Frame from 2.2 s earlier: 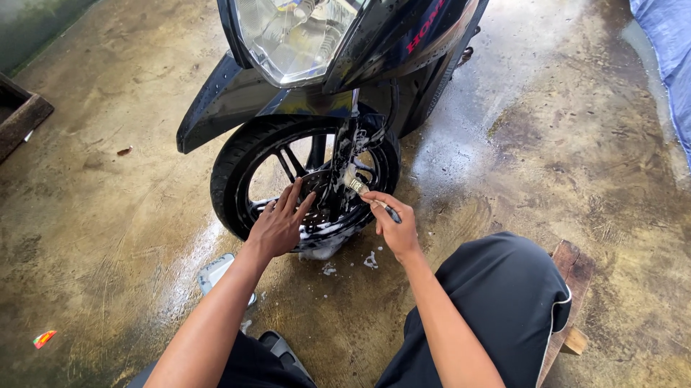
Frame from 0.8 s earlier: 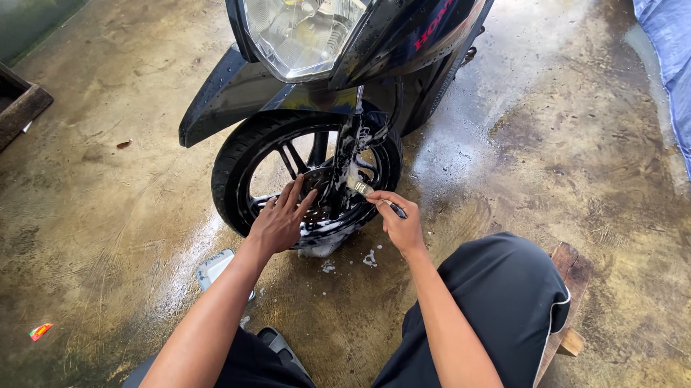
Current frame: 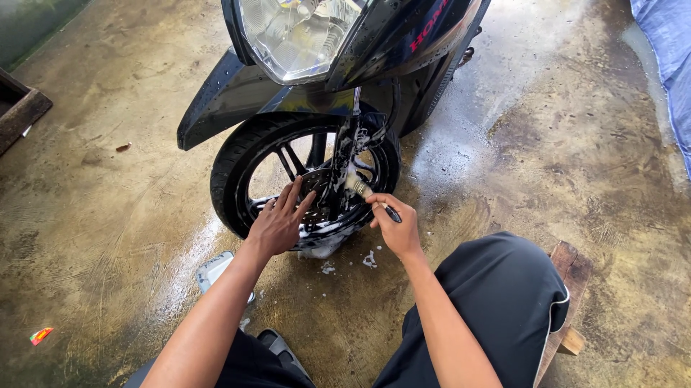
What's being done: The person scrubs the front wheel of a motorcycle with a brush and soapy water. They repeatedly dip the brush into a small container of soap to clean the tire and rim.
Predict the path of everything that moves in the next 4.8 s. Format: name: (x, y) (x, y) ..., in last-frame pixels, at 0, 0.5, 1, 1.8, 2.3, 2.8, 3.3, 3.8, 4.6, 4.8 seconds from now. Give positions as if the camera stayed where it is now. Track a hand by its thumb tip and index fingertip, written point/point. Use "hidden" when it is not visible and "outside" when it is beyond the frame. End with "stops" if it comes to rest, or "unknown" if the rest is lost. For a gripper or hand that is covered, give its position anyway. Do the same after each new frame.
small paintbrush with black-tipped handle: (373, 198) (372, 199) (366, 206) (359, 208) (351, 212) (347, 220) (344, 220) stops
right hand: (375, 208)/(365, 201) (373, 206)/(362, 200) (366, 212)/(355, 204) (363, 211)/(352, 205) (356, 218)/(347, 213) (354, 229)/(344, 221) (350, 230)/(339, 220) (349, 230)/(337, 221) (345, 232)/(336, 222) (344, 226)/(335, 218)

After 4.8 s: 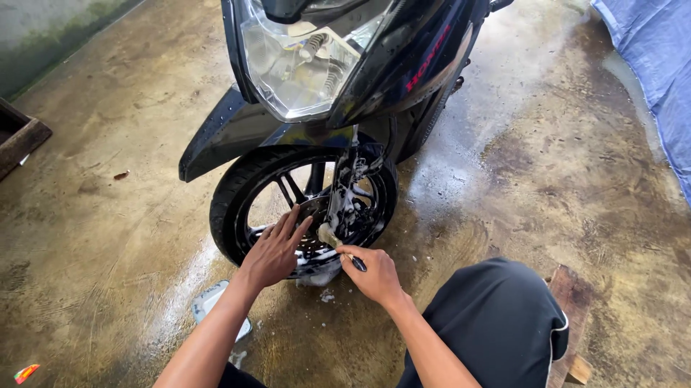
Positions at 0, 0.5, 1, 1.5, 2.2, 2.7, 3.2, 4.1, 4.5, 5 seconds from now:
small paintbrush with black-tipped handle: (342, 249) (336, 237) (330, 219) (314, 208) (321, 229) (336, 226) (354, 227) (351, 225) (343, 242) (356, 236)
left hand: (292, 252)/(308, 215) (290, 255)/(302, 210) (286, 250)/(300, 214) (281, 245)/(298, 206) (290, 247)/(290, 205) (298, 248)/(297, 202) (312, 255)/(312, 207) (327, 251)/(311, 206) (313, 249)/(310, 209) (308, 235)/(309, 205)
right hand: (346, 259)/(337, 250) (333, 236)/(334, 236) (329, 214)/(330, 223) (309, 207)/(318, 217) (317, 232)/(324, 235) (337, 225)/(337, 231) (355, 226)/(353, 233) (351, 221)/(347, 229) (343, 245)/(346, 247) (365, 248)/(351, 241)

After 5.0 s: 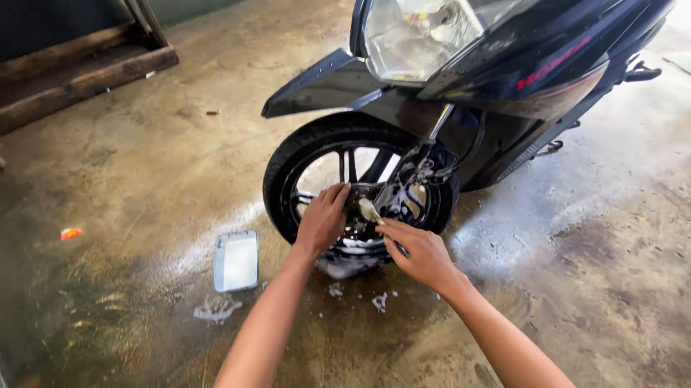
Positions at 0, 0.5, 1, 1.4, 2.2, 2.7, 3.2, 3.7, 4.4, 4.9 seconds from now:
small paintbrush with black-tipped handle: (382, 224) (383, 231) (379, 231) (382, 228) (375, 235) (366, 228) (282, 249) (247, 263) (243, 264) (226, 255)
left hand: (337, 209)/(349, 181) (330, 209)/(341, 185) (330, 216)/(338, 187) (327, 228)/(338, 190) (331, 229)/(338, 190) (319, 228)/(327, 196) (209, 275)/(211, 262) (195, 298)/(196, 284) (203, 297)/(198, 281) (202, 300)/(188, 269)
right hand: (386, 239)/(375, 227) (389, 240)/(377, 229) (389, 237)/(377, 232) (390, 236)/(376, 235) (383, 241)/(371, 238) (369, 234)/(358, 231) (289, 249)/(280, 248) (251, 266)/(248, 262) (243, 266)/(243, 263) (227, 260)/(226, 255)

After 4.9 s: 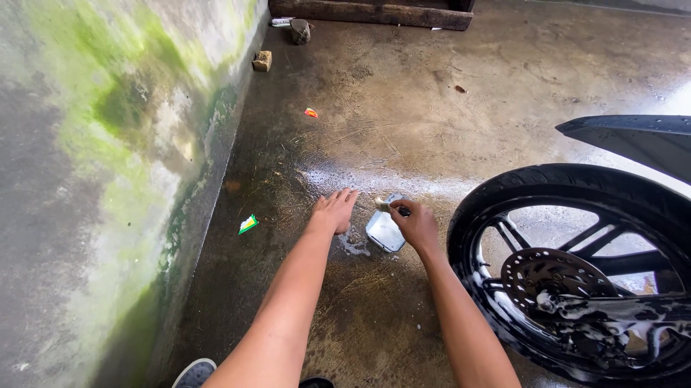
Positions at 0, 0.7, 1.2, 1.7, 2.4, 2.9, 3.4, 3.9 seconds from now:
small paintbrush with black-tipped handle: (392, 208) (398, 228) (396, 207) (394, 218) (392, 230) (392, 232) (399, 231) (401, 230)
left hand: (345, 222)/(354, 192) (340, 227)/(354, 191) (342, 218)/(357, 204) (340, 220)/(350, 205) (341, 226)/(345, 211) (339, 223)/(350, 197) (339, 223)/(346, 192) (340, 225)/(345, 193)
right hand: (390, 213)/(390, 208) (397, 236)/(394, 227) (395, 204)/(396, 205) (393, 220)/(394, 218) (389, 232)/(390, 231) (390, 232)/(391, 230) (399, 231)/(400, 230) (399, 235)/(397, 232)

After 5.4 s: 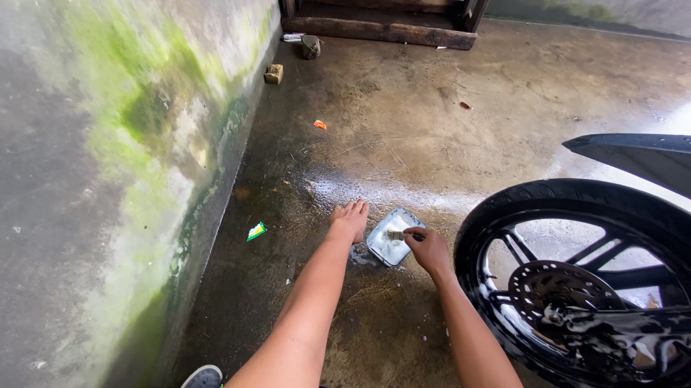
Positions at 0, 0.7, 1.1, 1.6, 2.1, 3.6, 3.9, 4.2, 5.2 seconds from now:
small paintbrush with black-tipped handle: (404, 235) (418, 226) (425, 221) (417, 227) (412, 249) outside outside outside outside
left hand: (355, 234)/(364, 203) (365, 233)/(378, 205) (369, 236)/(380, 206) (364, 232)/(375, 201) (361, 236)/(372, 203) (543, 313)/(592, 289) (544, 308)/(587, 283) (532, 311)/(595, 304) (545, 314)/(595, 303)
right hand: (404, 238)/(404, 234) (417, 231)/(418, 225) (423, 223)/(423, 217) (420, 229)/(419, 224) (427, 249)/(426, 247) outside outside outside/(647, 381) outside/(650, 386)

